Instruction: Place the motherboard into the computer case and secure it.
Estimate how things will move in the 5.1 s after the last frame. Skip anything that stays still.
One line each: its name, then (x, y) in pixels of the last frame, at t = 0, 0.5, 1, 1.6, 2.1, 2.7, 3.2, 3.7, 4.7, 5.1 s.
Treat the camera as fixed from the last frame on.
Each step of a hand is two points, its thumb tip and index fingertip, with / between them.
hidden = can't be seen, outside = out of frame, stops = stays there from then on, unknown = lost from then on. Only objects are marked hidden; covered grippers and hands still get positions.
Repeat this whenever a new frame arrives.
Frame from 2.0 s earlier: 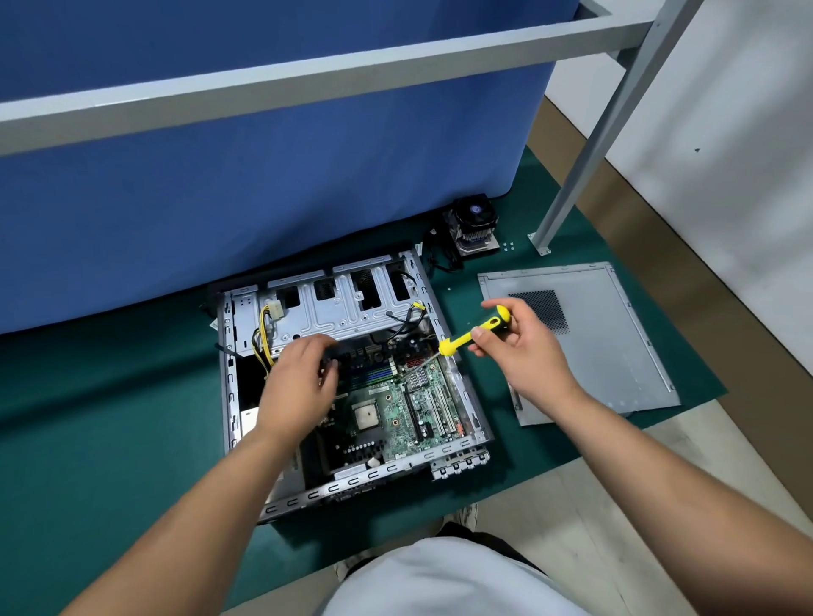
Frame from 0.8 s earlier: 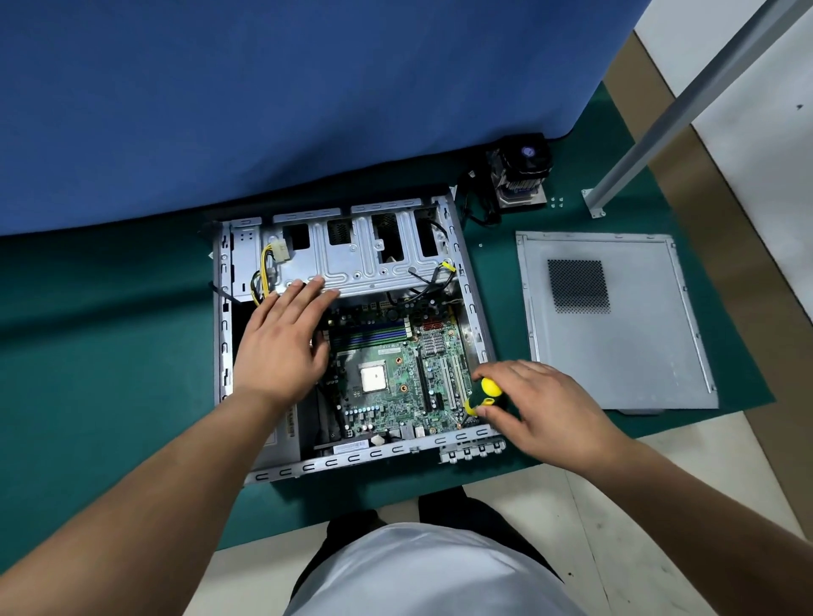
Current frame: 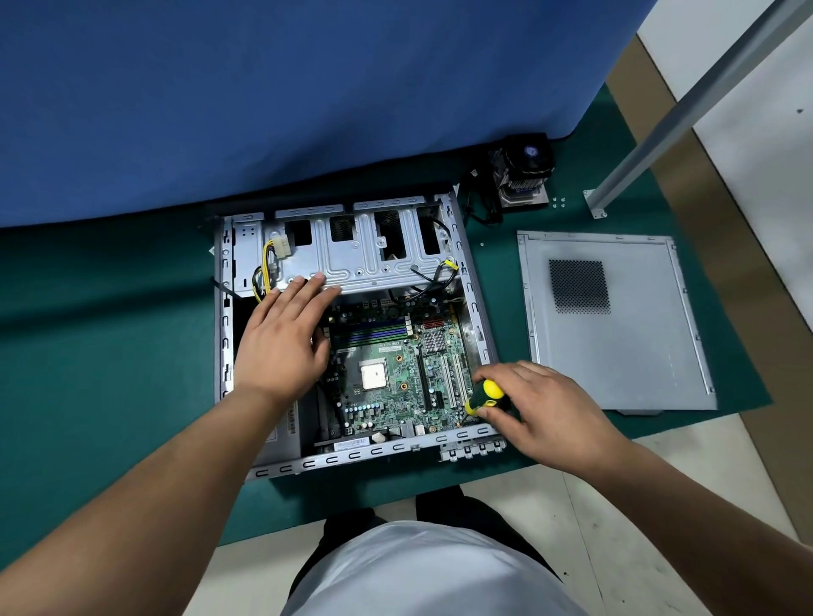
yellow and green screwdriver: (480, 398) (479, 407) (481, 401) (483, 394) (476, 413) (477, 403) (474, 412) (476, 414) (486, 395) (480, 348)
left hand: (321, 335)/(328, 282) (321, 336)/(329, 282) (322, 335)/(328, 282) (322, 336)/(329, 283) (321, 335)/(330, 283) (321, 334)/(330, 282) (321, 335)/(330, 283) (320, 335)/(329, 284) (333, 373)/(337, 365) (307, 380)/(322, 374)
right hand: (480, 410)/(476, 377) (466, 420)/(479, 396) (460, 408)/(486, 391) (511, 425)/(475, 410) (480, 411)/(484, 401) (473, 412)/(490, 395) (485, 409)/(486, 394) (481, 410)/(489, 394) (485, 397)/(497, 376) (486, 346)/(500, 339)

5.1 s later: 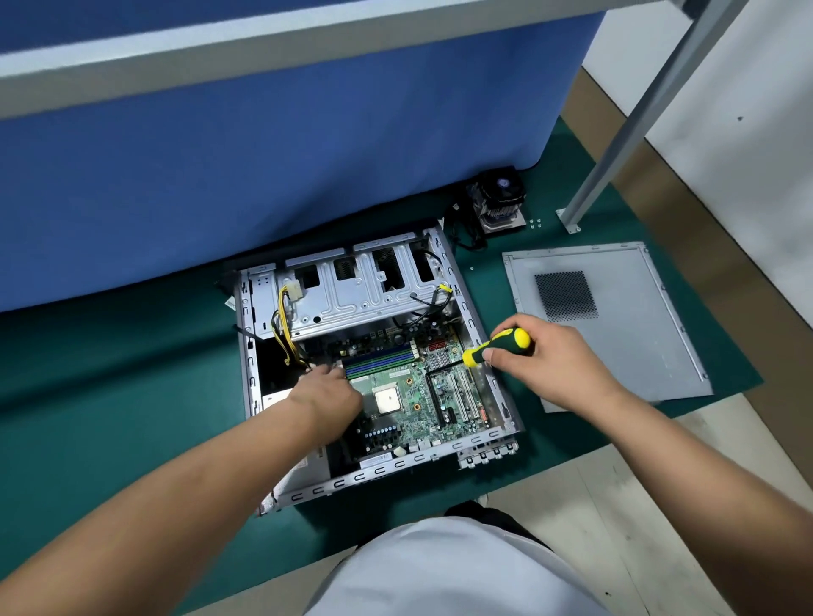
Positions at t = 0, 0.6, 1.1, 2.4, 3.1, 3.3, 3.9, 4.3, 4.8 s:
yellow and green screwdriver: (479, 354) (455, 353) (453, 348) (512, 260) (480, 254) (498, 249) (460, 290) (499, 283) (507, 341)
small silver screw: (470, 269) (470, 269) (470, 269) (470, 269) (453, 293) (447, 301) (426, 330) (412, 341) (403, 363)
left hand: (327, 407)/(340, 401) (329, 448)/(322, 452) (367, 463)/(348, 477) (388, 263)/(385, 231) (386, 267)/(382, 234) (390, 266)/(385, 235) (421, 333)/(425, 326) (409, 344)/(413, 343) (393, 359)/(398, 357)
right hand: (483, 352)/(495, 345) (467, 356)/(471, 340) (463, 354)/(474, 344) (489, 286)/(495, 280) (472, 268)/(477, 274) (479, 268)/(476, 267) (422, 333)/(434, 319) (472, 295)/(477, 305) (504, 355)/(515, 354)

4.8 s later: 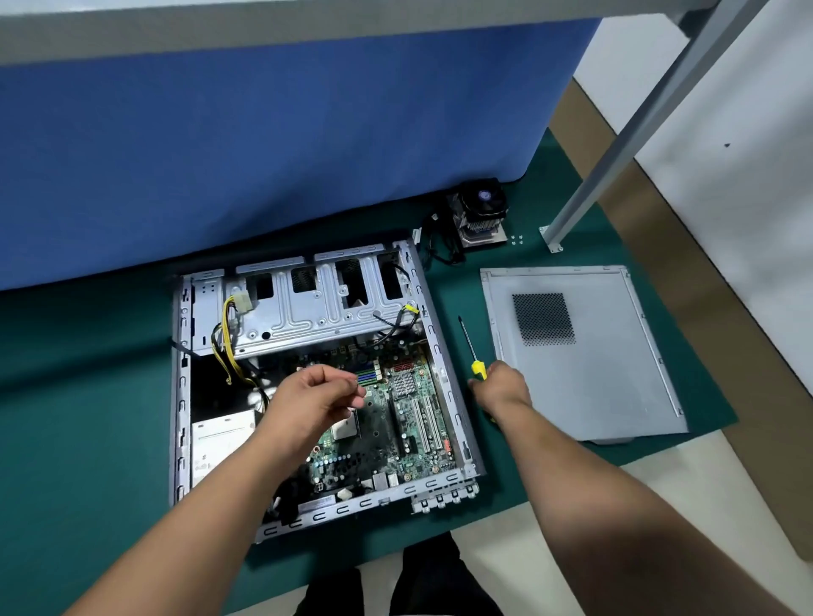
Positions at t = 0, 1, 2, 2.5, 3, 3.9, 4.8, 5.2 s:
yellow and green screwdriver: (478, 367) (453, 389) hidden hidden hidden hidden hidden hidden
small silver screw: (361, 389) (343, 391) hidden hidden hidden hidden hidden hidden
left hand: (348, 386)/(354, 385) (335, 396)/(339, 400) (235, 363)/(246, 329) stops
right hand: (474, 382)/(487, 380) (340, 399)/(337, 391) (307, 365)/(316, 364) (303, 364)/(297, 357) stops

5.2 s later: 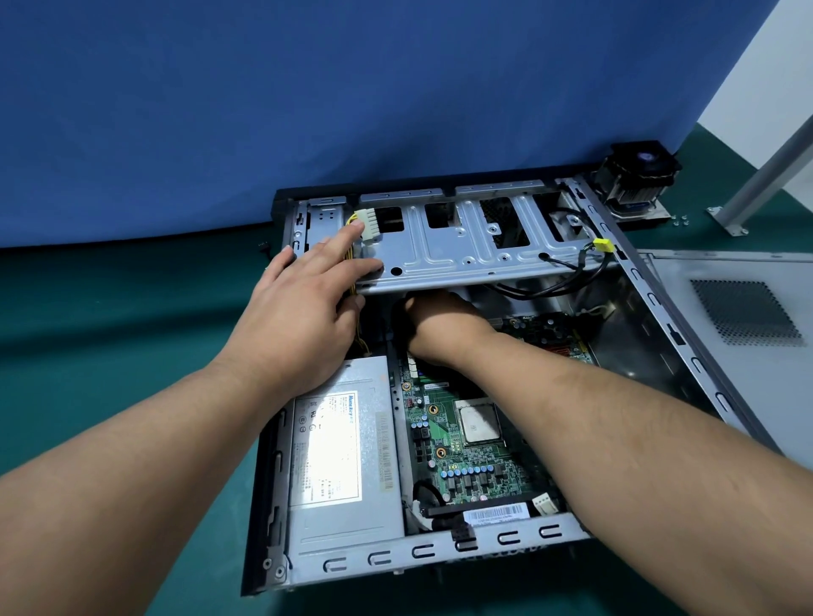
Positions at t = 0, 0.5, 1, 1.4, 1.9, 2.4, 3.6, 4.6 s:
yellow and green screwdriver: hidden hidden hidden hidden hidden hidden (667, 358) (520, 271)
left hand: (357, 291)/(381, 256) (359, 291)/(384, 256) (358, 291)/(383, 256) (357, 291)/(382, 256) (357, 291)/(382, 256) (356, 292)/(380, 258) (347, 304)/(375, 257) (389, 340)/(398, 327)
right hand: (415, 339)/(407, 329) (414, 339)/(410, 332) (412, 338)/(409, 329) (409, 336)/(410, 328) (416, 341)/(410, 329) (412, 338)/(409, 328) (671, 365)/(669, 362) (552, 256)/(565, 227)

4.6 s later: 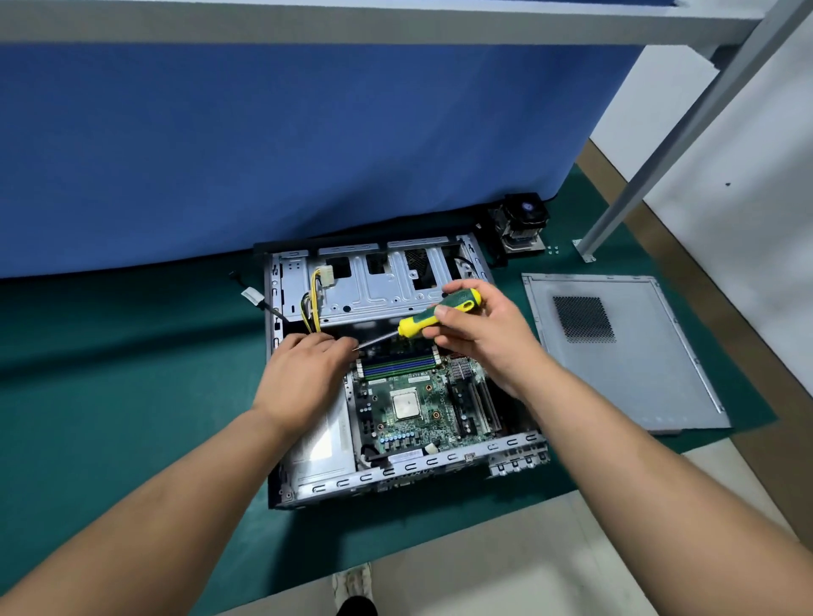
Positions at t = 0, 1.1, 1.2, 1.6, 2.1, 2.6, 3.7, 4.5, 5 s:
yellow and green screwdriver: (417, 324) (375, 333) (374, 333) (367, 329) (358, 332) (364, 337) (361, 326) stops
left hand: (343, 360)/(348, 350) (322, 313)/(325, 288) stops
right hand: (433, 317)/(442, 298) (377, 336)/(384, 315) (377, 337)/(384, 316) (369, 332)/(370, 301) (357, 319)/(376, 310) (364, 319)/(387, 310) (351, 317)/(375, 312) (359, 319)/(382, 313) (359, 315)/(384, 314)

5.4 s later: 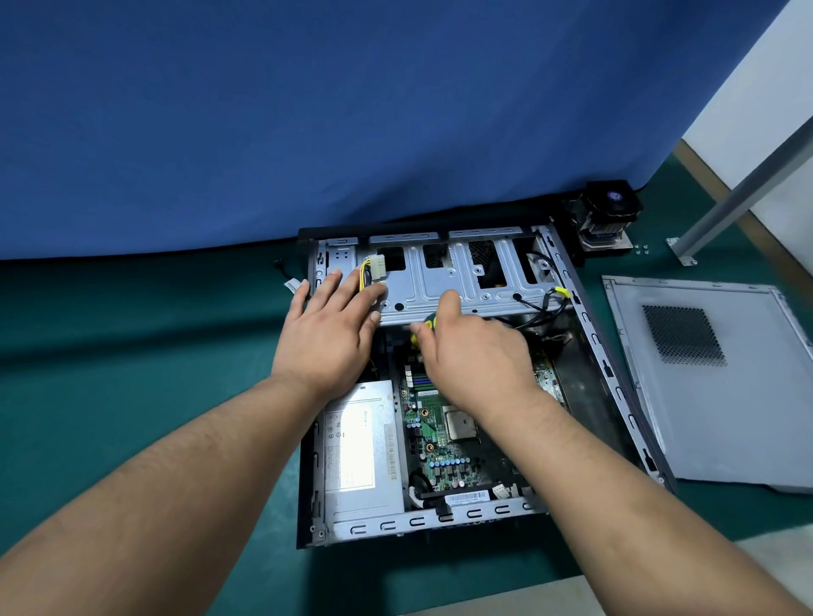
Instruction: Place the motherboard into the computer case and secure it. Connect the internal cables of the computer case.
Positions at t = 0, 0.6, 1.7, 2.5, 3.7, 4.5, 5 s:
yellow and green screwdriver: (419, 334) (473, 367) (584, 315) (600, 339) (617, 368) (653, 373) (653, 373)
black power cable with small white plug: (499, 490) (499, 490) (499, 490) (499, 490) (499, 490) (516, 526) (550, 471)
left hand: (371, 310)/(378, 284) (379, 313)/(379, 280) (397, 338)/(433, 272) (446, 340)/(445, 293) (496, 321)/(499, 283) (462, 405)/(461, 379) (493, 416)/(502, 393)
right hand: (419, 318)/(447, 318) (505, 385)/(522, 369) (595, 368)/(613, 351) (606, 387)/(624, 367) (623, 380)/(634, 372) (517, 527)/(516, 519) (554, 447)/(553, 452)

